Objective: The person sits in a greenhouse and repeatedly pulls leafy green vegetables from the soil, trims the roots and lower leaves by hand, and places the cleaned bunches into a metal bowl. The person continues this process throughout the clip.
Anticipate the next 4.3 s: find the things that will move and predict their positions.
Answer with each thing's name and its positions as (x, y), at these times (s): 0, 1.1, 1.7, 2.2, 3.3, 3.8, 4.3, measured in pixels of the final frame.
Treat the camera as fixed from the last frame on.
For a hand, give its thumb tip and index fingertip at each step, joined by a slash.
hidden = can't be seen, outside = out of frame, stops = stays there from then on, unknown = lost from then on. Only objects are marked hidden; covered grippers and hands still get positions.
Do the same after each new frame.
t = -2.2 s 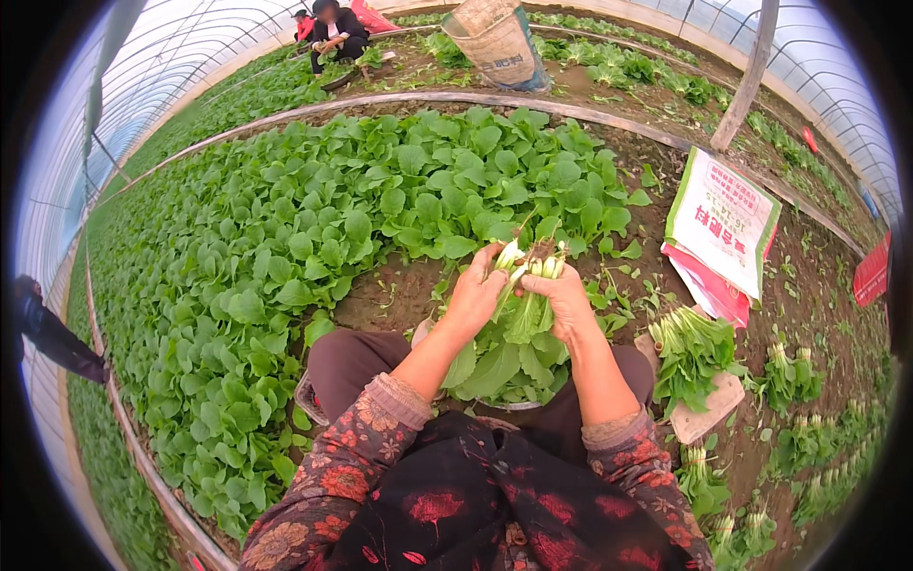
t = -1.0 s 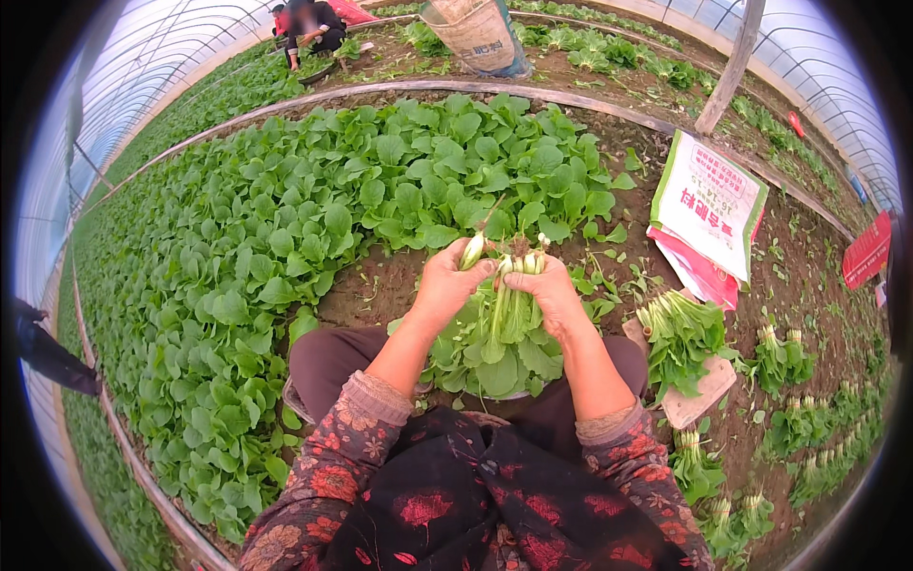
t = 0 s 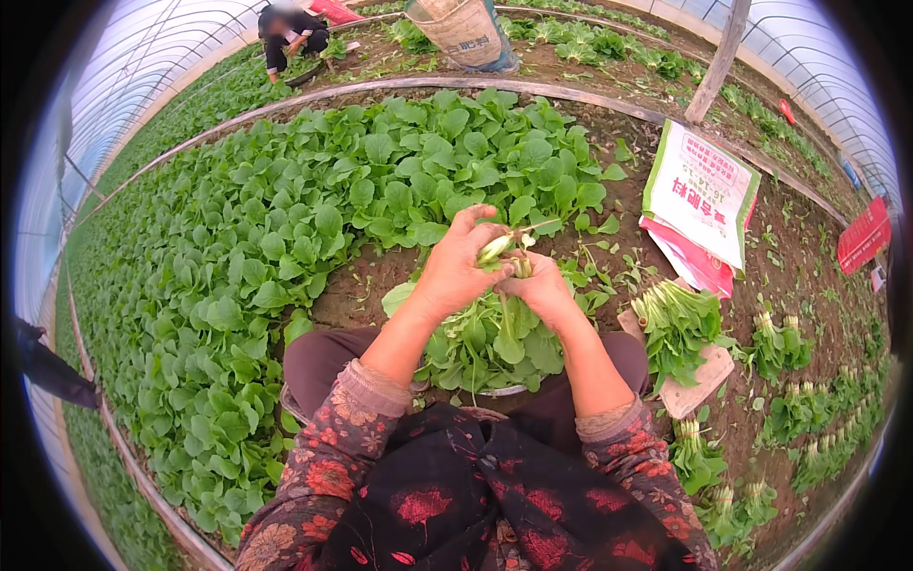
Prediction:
bunch of leafy greens with roots: (519, 314) (514, 304) (521, 300) (528, 301) (631, 264) (620, 259) (619, 246)
single leafy green plant: hidden hidden hidden hidden hidden (504, 233) (471, 241)
left hand: (507, 259)/(503, 232) (489, 278)/(485, 234) (461, 251)/(463, 257) (516, 281)/(507, 268) (499, 313)/(498, 304) (525, 247)/(527, 243) (497, 251)/(496, 253)
right hand: (498, 282)/(496, 263) (500, 267)/(506, 247) (526, 262)/(526, 244) (531, 264)/(528, 242) (639, 236)/(644, 225) (626, 257)/(632, 252) (622, 243)/(628, 248)

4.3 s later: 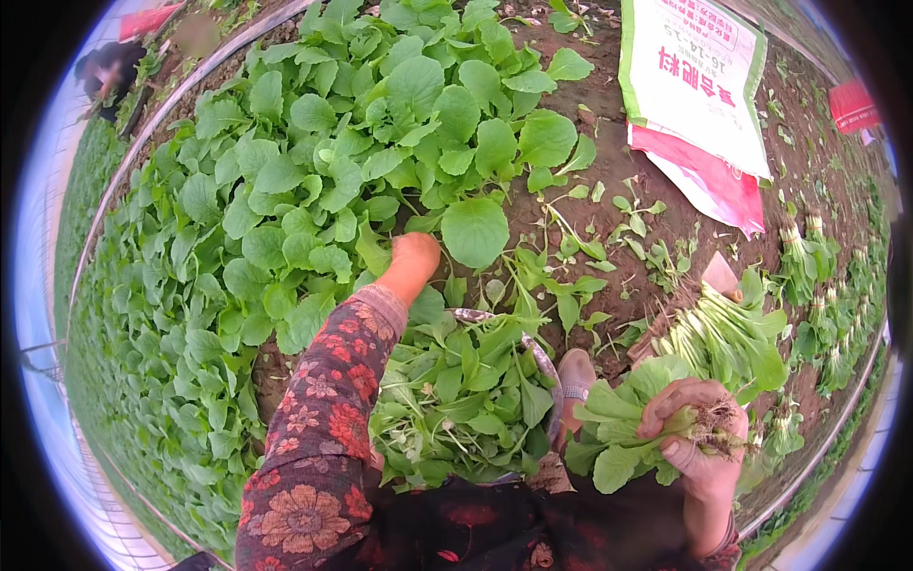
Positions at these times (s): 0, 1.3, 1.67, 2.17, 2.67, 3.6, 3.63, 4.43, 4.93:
bunch of leafy greens with roots: (651, 425) (557, 544) (531, 551) (542, 528) (547, 521) (632, 515) (631, 515) (606, 493) (611, 526)
single leafy green plant: (382, 254) (522, 508) hidden hidden hidden hidden hidden hidden hidden
left hand: (423, 254)/(423, 253) (530, 523)/(508, 503) outside (465, 525)/(460, 496) (428, 489)/(415, 461) (498, 308)/(491, 294) (490, 299)/(486, 286) (415, 270)/(413, 266) (438, 308)/(446, 287)
right hand: (659, 446)/(668, 407) (543, 559)/(557, 527) (524, 555)/(534, 515) (524, 526)/(534, 492) (532, 513)/(537, 489) (634, 500)/(664, 463) (634, 507)/(664, 471) (605, 518)/(632, 471) (597, 516)/(612, 480)

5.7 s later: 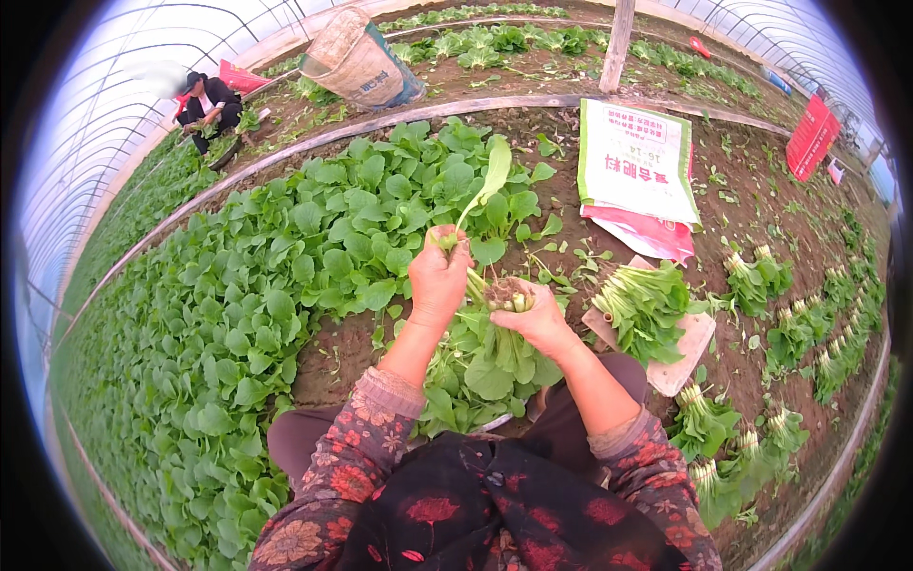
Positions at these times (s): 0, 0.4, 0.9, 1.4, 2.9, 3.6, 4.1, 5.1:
bunch of leafy greens with roots: (508, 335) (518, 335) (512, 341) (517, 331) (547, 291) (543, 286) (533, 302) (498, 330)
single leafy green plant: (468, 274) (477, 285) (473, 288) (454, 299) hidden hidden hidden hidden
single leafy green plant: hidden hidden hidden hidden hidden (454, 284) (465, 263) (470, 294)
left hand: (464, 241)/(460, 236) (419, 282)/(409, 284) (428, 267)/(434, 262) (456, 260)/(466, 255) (456, 270)/(451, 272) (454, 286)/(452, 286) (465, 249)/(465, 247) (459, 245)/(466, 252)
right hand: (492, 316)/(490, 289) (501, 316)/(495, 286) (498, 314)/(494, 282) (505, 300)/(497, 276) (555, 283)/(566, 263) (547, 291)/(556, 273) (525, 293)/(528, 271) (485, 307)/(482, 277)

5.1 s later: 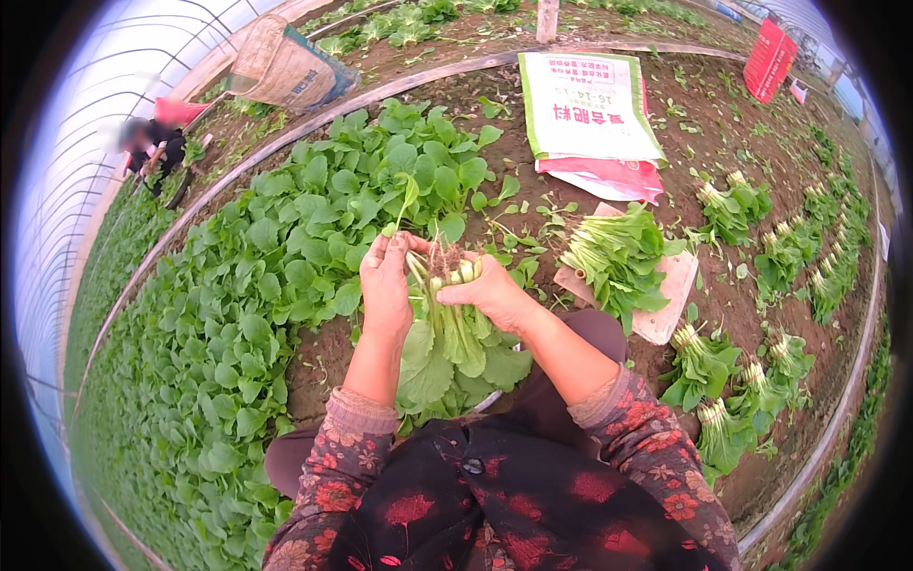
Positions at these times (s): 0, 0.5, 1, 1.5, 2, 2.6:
bunch of leafy greens with roots: (456, 317) (463, 318) (468, 306) (476, 301) (467, 294) (494, 240)
single leafy green plant: (419, 285) (428, 307) hidden hidden hidden hidden
left hand: (398, 237)/(407, 243) (413, 263)/(424, 251) (440, 257)/(443, 238) (455, 276)/(437, 251) (460, 275)/(443, 247) (435, 255)/(435, 245)
right hand: (437, 296)/(429, 264) (445, 292)/(434, 266) (457, 264)/(454, 240) (461, 255)/(456, 240) (455, 255)/(446, 232) (511, 212)/(509, 198)

